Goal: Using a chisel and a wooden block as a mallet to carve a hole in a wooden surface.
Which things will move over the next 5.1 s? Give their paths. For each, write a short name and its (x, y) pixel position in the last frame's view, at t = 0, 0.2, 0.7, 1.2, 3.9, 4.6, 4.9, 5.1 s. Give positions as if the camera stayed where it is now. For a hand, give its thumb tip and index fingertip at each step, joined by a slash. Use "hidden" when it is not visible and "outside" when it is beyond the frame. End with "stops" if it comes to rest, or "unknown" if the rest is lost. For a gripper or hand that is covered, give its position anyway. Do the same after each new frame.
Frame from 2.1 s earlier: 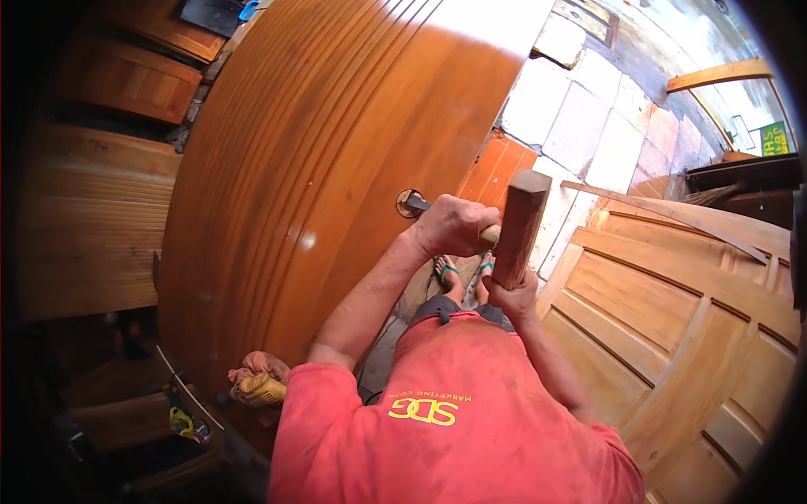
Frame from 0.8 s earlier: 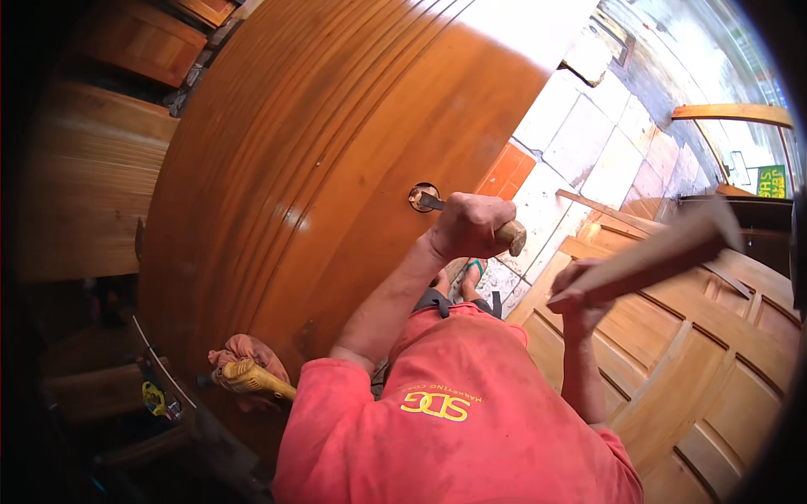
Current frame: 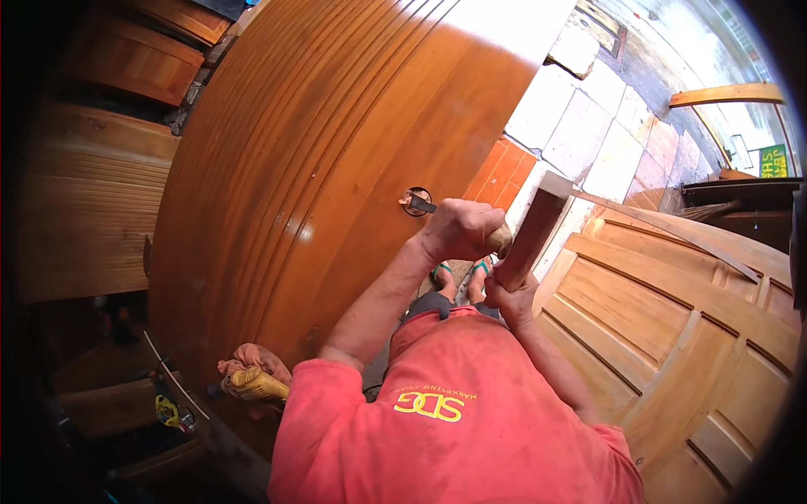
wooden-handled chisel: (460, 222) (456, 224) (426, 254) (388, 279) (362, 163) (339, 181) (355, 176) (361, 171)
long wooden block mallet: (533, 232) (583, 270) (556, 250) (604, 181) (325, 147) (318, 43) (323, 40) (326, 39)
left hand: (503, 226)/(486, 226) (500, 231)/(483, 226) (472, 267)/(463, 270) (427, 248)/(409, 252) (357, 134)/(353, 140) (332, 154)/(322, 159) (339, 146)/(331, 150) (347, 140)/(338, 145)
right hand: (487, 277)/(500, 267) (513, 288)/(525, 270) (505, 287)/(516, 281) (561, 240)/(571, 196) (370, 67)/(347, 79) (337, 58)/(307, 37) (344, 56)/(311, 33) (346, 54)/(312, 32)

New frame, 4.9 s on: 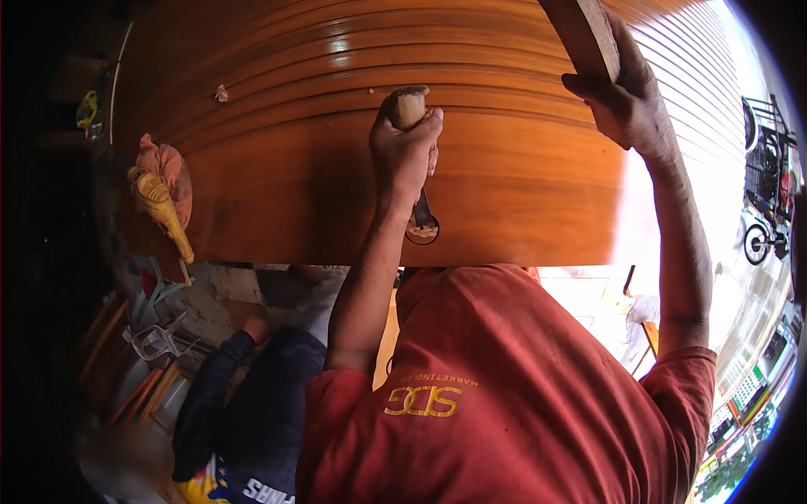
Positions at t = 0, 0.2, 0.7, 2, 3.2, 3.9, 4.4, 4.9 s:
wooden-handled chisel: (414, 151) (424, 151) (437, 152) (441, 150) (431, 149) (456, 162) (458, 165) (464, 167)
long wooden block mallet: (584, 34) (587, 37) (528, 29) (584, 2) (607, 33) (474, 94) (639, 55) (492, 94)
left hand: (439, 109)/(428, 98) (452, 111)/(440, 99) (470, 124)/(460, 114) (475, 121)/(466, 119) (469, 124)/(459, 109) (497, 150)/(493, 131) (502, 157)/(498, 136) (504, 163)/(500, 144)
right hand: (572, 80)/(585, 7) (575, 80)/(588, 8) (529, 61)/(533, 14) (551, 21)/outside (576, 62)/outside (554, 139)/(548, 78) (615, 86)/(627, 61) (557, 148)/(563, 99)

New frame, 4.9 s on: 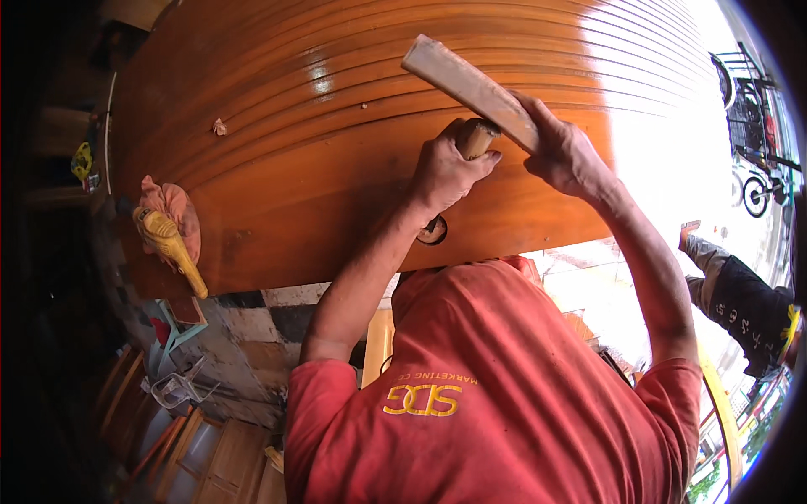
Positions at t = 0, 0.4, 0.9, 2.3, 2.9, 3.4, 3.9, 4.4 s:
wooden-handled chisel: (459, 164) (461, 174) (425, 183) (455, 300) (452, 282) (467, 292) stops
long wooden block mallet: (473, 93) (487, 95) (622, 114) (567, 397) (529, 383) (544, 469) (549, 419) (507, 326)
left hand: (495, 153)/(488, 136) (498, 155)/(493, 141) (468, 192)/(454, 175) (478, 330)/(477, 324) (482, 312)/(474, 303) (498, 322)/(492, 313) (495, 319)/(492, 309) (499, 322)/(489, 307)
right hand: (542, 132)/(539, 85) (537, 149)/(544, 87) (594, 192)/(616, 141) (510, 382)/(548, 381) (481, 363)/(495, 369) (519, 447)/(557, 442) (508, 387)/(526, 384) (455, 326)/(473, 327)

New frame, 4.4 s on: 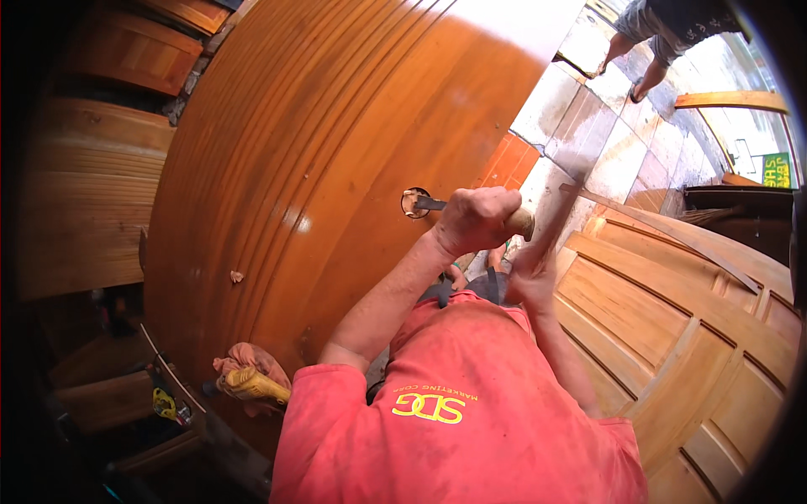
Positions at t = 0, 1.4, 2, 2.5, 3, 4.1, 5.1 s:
wooden-handled chisel: (474, 213) (463, 218) (453, 232) (473, 190) (464, 193) (460, 194) (401, 240)
long wooden block mallet: (550, 217) (539, 222) (577, 228) (611, 168) (675, 86) (543, 157) (582, 138)
left hand: (524, 210)/(502, 207) (508, 213)/(491, 213) (494, 234)/(482, 234) (521, 163)/(502, 170) (495, 171)/(484, 174) (502, 172)/(484, 178) (422, 199)/(405, 196)
right hand: (513, 258)/(529, 246) (510, 267)/(530, 251) (524, 264)/(543, 254) (565, 214)/(580, 194) (644, 123)/(638, 73) (528, 211)/(535, 184) (555, 191)/(565, 166)

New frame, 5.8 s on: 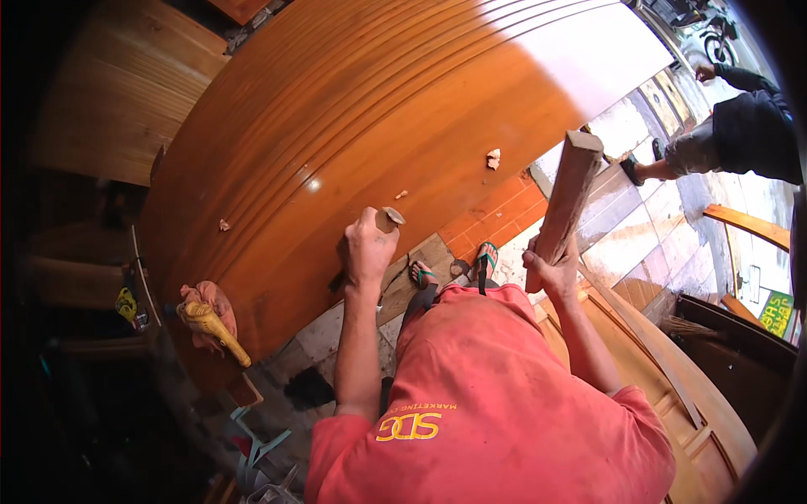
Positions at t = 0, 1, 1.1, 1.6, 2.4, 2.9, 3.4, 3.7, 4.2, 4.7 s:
wooden-handled chisel: (369, 246) (460, 176) (468, 199) (420, 196) (318, 182) (344, 166) (355, 164) (361, 157) (358, 163) (365, 162)
long wooden block mallet: (564, 208) (614, 210) (604, 215) (600, 187) (493, 135) (452, 24) (332, 121) (422, 17) (351, 116) (397, 22)
left hand: (397, 220)/(385, 218) (507, 157)/(498, 144) (508, 185)/(500, 173) (434, 173)/(427, 155) (310, 149)/(313, 146) (344, 126)/(344, 132) (368, 131)/(358, 134) (373, 126)/(363, 131) stops
right hand: (523, 251)/(543, 223) (573, 238)/(588, 221) (567, 242)/(585, 222) (569, 222)/(574, 202) (465, 209)/(486, 158) (437, 87)/(448, 46) (387, 99)/(354, 70) (404, 40)/(391, 13) (407, 99)/(378, 85) (391, 52)/(378, 34)

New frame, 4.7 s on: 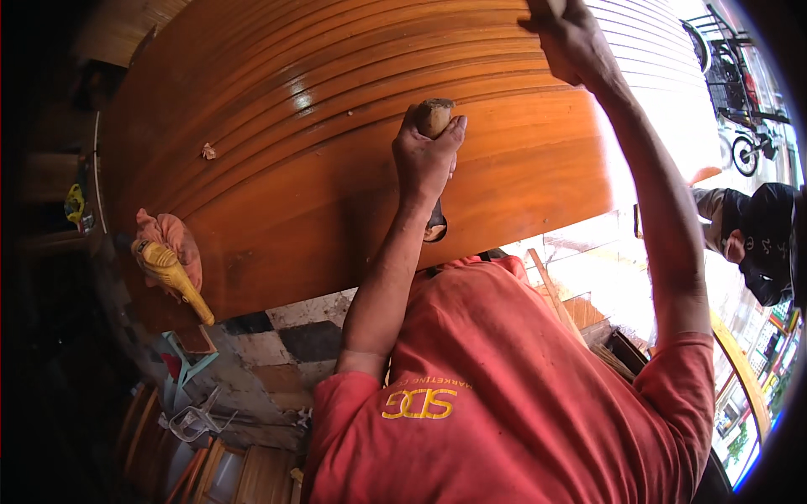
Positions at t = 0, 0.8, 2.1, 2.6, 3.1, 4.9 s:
wooden-handled chisel: (432, 149) (432, 151) (426, 162) (473, 165) (479, 175) (507, 202)
long wooden block mallet: (545, 9) (411, 83) (554, 60) (669, 82) (480, 108) (621, 173)
left hand: (463, 118)/(449, 111) (458, 123)/(447, 121) (461, 140)/(446, 136) (513, 160)/(501, 151) (516, 179)/(507, 165) (545, 221)/(544, 204)
right hand: (518, 36)/(510, 4) (499, 88)/(469, 47) (548, 105)/(558, 40) (624, 89)/(634, 64) (554, 149)/(555, 106) (601, 223)/(629, 202)

